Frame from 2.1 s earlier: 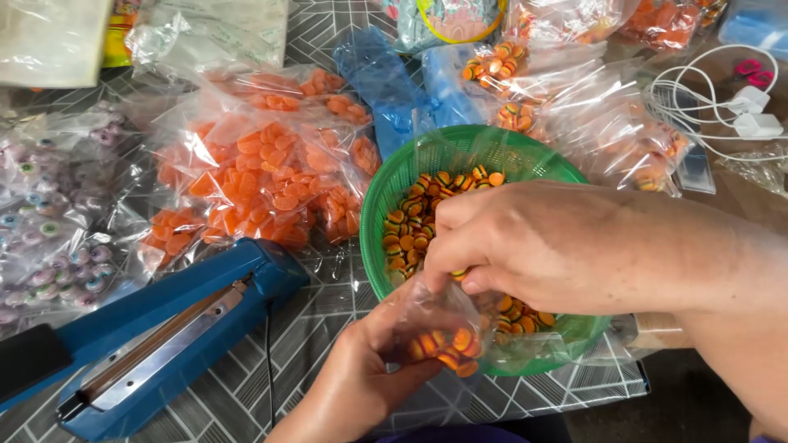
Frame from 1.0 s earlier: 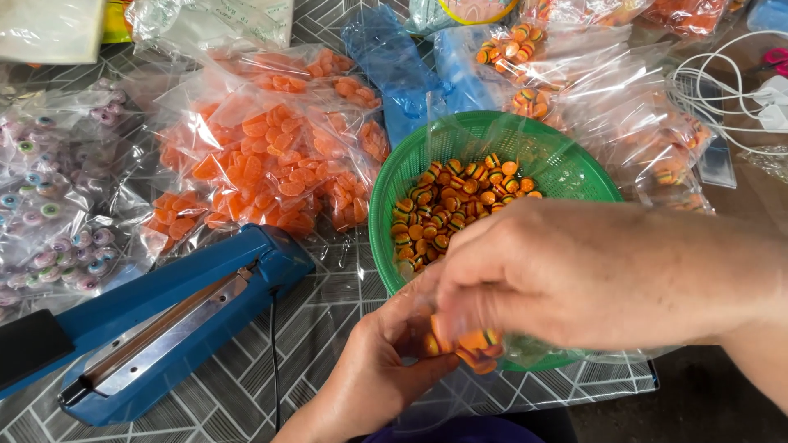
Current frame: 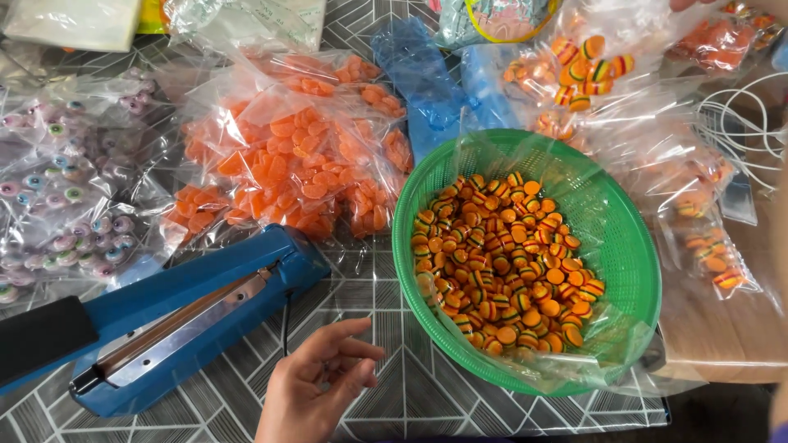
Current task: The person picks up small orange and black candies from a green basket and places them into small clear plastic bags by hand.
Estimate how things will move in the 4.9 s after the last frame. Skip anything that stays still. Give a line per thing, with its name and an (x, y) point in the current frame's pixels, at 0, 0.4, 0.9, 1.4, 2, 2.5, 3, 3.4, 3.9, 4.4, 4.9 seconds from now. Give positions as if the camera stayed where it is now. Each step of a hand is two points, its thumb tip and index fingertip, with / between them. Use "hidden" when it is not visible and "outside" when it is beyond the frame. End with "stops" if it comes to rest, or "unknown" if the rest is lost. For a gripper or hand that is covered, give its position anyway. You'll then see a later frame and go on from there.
small clear plastic candy bag: (550, 124) (557, 71) (547, 76) stops
small clear plastic candy bag: hidden hidden hidden (393, 341) (466, 371) outside (401, 421) (408, 395) (409, 384) (421, 381) (483, 369)
handful of orange striped candies: hidden hidden hidden hidden hidden hidden hidden (524, 286) (568, 261) (568, 243) (579, 258)
left hand: (370, 363)/(371, 324) (347, 373)/(349, 333) (362, 365)/(360, 343) (357, 349)/(376, 352) (424, 417)/(420, 420) (402, 424)/(414, 416) (356, 377)/(392, 358) (370, 359)/(399, 339) (375, 356)/(392, 334) (388, 352)/(403, 335) (449, 326)/(459, 320)

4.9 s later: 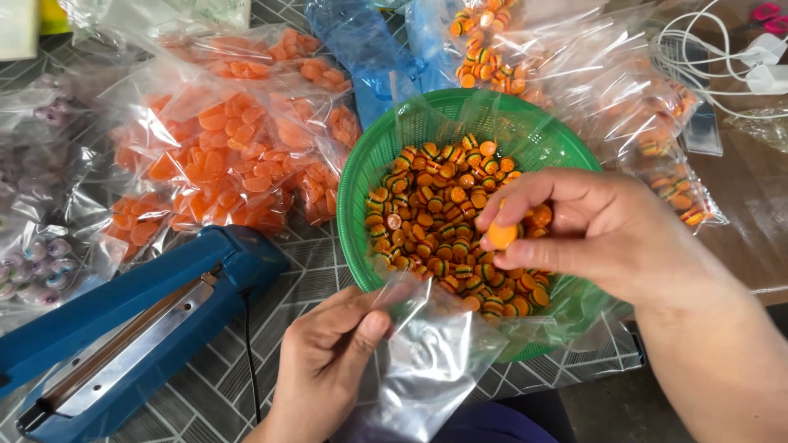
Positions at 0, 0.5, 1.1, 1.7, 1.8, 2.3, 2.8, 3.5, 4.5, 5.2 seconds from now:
small clear plastic candy bag: (425, 357) (451, 314) (446, 297) (370, 308) (358, 314) (364, 321) (368, 325) (370, 329) (374, 326) (364, 299)
handful of orange striped candies: (515, 226) (497, 208) (433, 282) (366, 351) (352, 350) (356, 352) (357, 356) (361, 357) (365, 353) (365, 338)
handful of orange striped candies: hidden hidden hidden hidden hidden (490, 266) (510, 248) (480, 274) (531, 230) (518, 254)
left hand: (384, 318)/(400, 309) (406, 273)/(408, 221) (414, 261)/(410, 214) (410, 383)/(397, 304) (393, 371)/(389, 304) (373, 360)/(385, 304) (367, 351)/(383, 306) (367, 352)/(385, 310) (362, 342)/(390, 306) (390, 360)/(389, 314)
right hand: (511, 258)/(496, 228) (476, 259)/(443, 216) (451, 263)/(459, 247) (503, 226)/(478, 209) (504, 267)/(473, 253) (502, 278)/(480, 260) (519, 262)/(502, 235) (475, 296)/(461, 266) (568, 147)/(497, 201) (493, 249)/(482, 236)

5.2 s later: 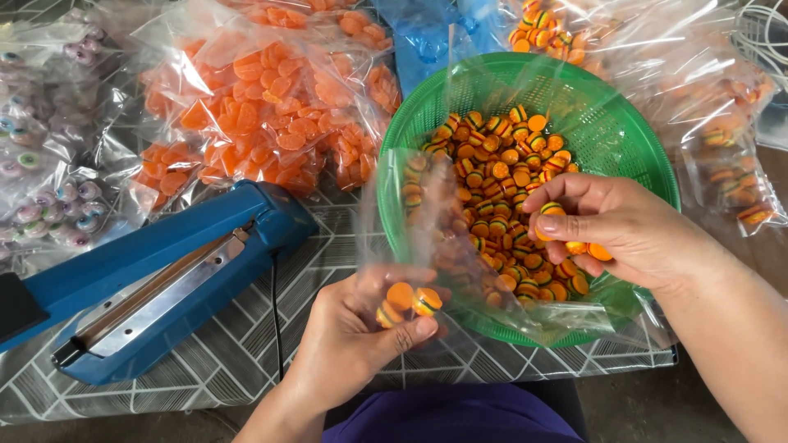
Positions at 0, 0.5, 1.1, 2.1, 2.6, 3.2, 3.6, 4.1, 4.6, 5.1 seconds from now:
small clear plastic candy bag: (409, 265) (399, 265) (408, 276) (432, 291) (512, 311) (548, 247) (531, 286) (406, 298) (456, 324) (574, 285)
handful of orange striped candies: (408, 304) (404, 298) (410, 311) (430, 327) (482, 354) (520, 285) hidden hidden hidden hidden
handful of orange striped candies: (569, 234) (573, 220) (561, 211) (602, 204) (620, 160) (572, 135) (533, 281) hidden hidden hidden
left hand: (432, 329)/(433, 283) (419, 315)/(430, 276) (428, 339)/(429, 265) (440, 355)/(446, 278) (495, 386)/(517, 313) (533, 310)/(545, 226) (538, 324)/(540, 266) (428, 349)/(430, 276) (464, 372)/(481, 300) (463, 363)/(472, 298)
right hand: (542, 227)/(529, 212) (543, 205)/(542, 203) (532, 194)/(525, 202) (594, 186)/(569, 178) (586, 177)/(566, 144) (552, 133)/(539, 133) (529, 282)/(499, 275) (543, 252)/(537, 245) (552, 299)/(498, 288) (658, 288)/(595, 227)

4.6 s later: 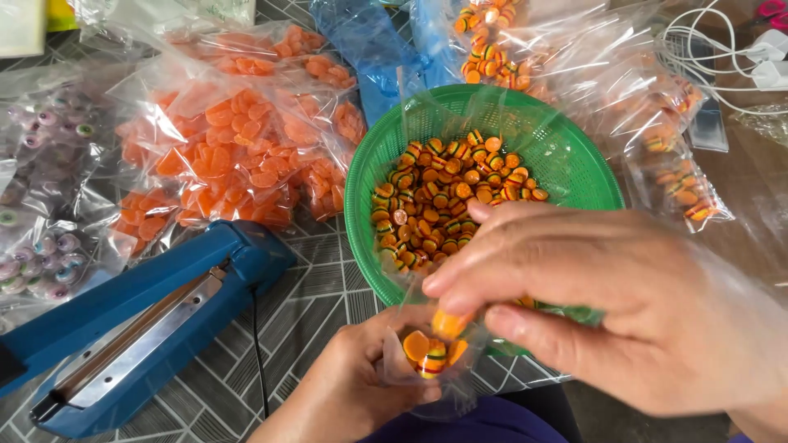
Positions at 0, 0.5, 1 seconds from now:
small clear plastic candy bag: (431, 347) (521, 304) (745, 126)
left hand: (441, 394)/(452, 322) (441, 385)/(446, 320) (395, 255)/(368, 225)
right hand: (489, 321)/(445, 315) (591, 300)/(534, 249) outside/(779, 61)

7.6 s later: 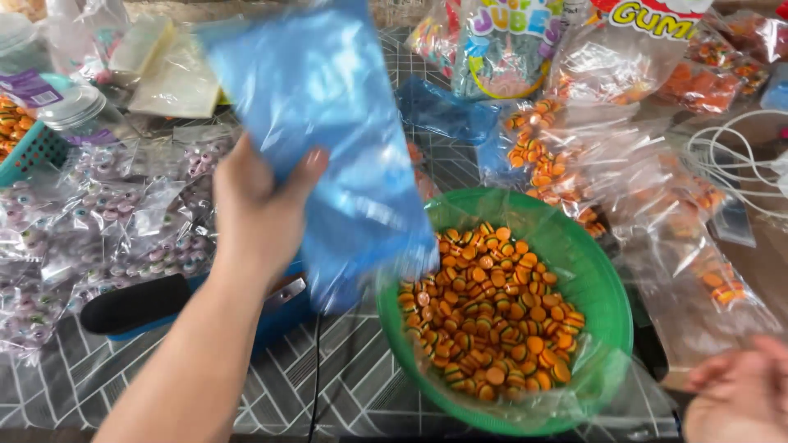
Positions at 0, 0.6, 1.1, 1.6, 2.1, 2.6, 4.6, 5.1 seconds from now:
blue plastic wrapper: (326, 148) (288, 399) (285, 430) (344, 408) (408, 366) (387, 378) (410, 345) (410, 345)
stack of empty clear plastic bags: (326, 148) (288, 398) (286, 430) (345, 408) (408, 366) (393, 378) hidden (342, 431)
left hand: (322, 153)/(305, 122) (160, 439)/(203, 333) (163, 383)/(196, 355) (270, 372)/(263, 377) (331, 326)/(336, 323) (310, 337)/(332, 319) (396, 352)/(411, 329) outside
right hand: (733, 353)/(733, 346) (381, 422)/(373, 372) outside/(353, 419) (397, 418)/(388, 391) (457, 390)/(445, 365) (457, 391)/(440, 371) unknown

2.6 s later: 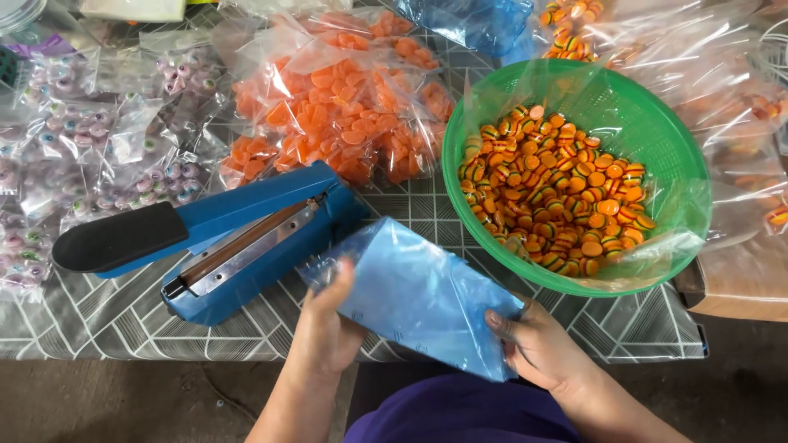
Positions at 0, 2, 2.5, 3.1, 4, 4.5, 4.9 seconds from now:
blue plastic wrapper: (419, 298) (457, 258) (457, 258) (451, 248) (442, 310) (473, 325) (530, 334)
stack of empty clear plastic bags: (425, 298) hidden (372, 346) (378, 231) (401, 206) stops
left hand: (338, 253)/(360, 237) (441, 265)/(457, 242) (368, 370)/(364, 367) (391, 265)/(395, 233) (408, 229)/(411, 216) (408, 230)/(412, 222) (403, 236)/(405, 228)

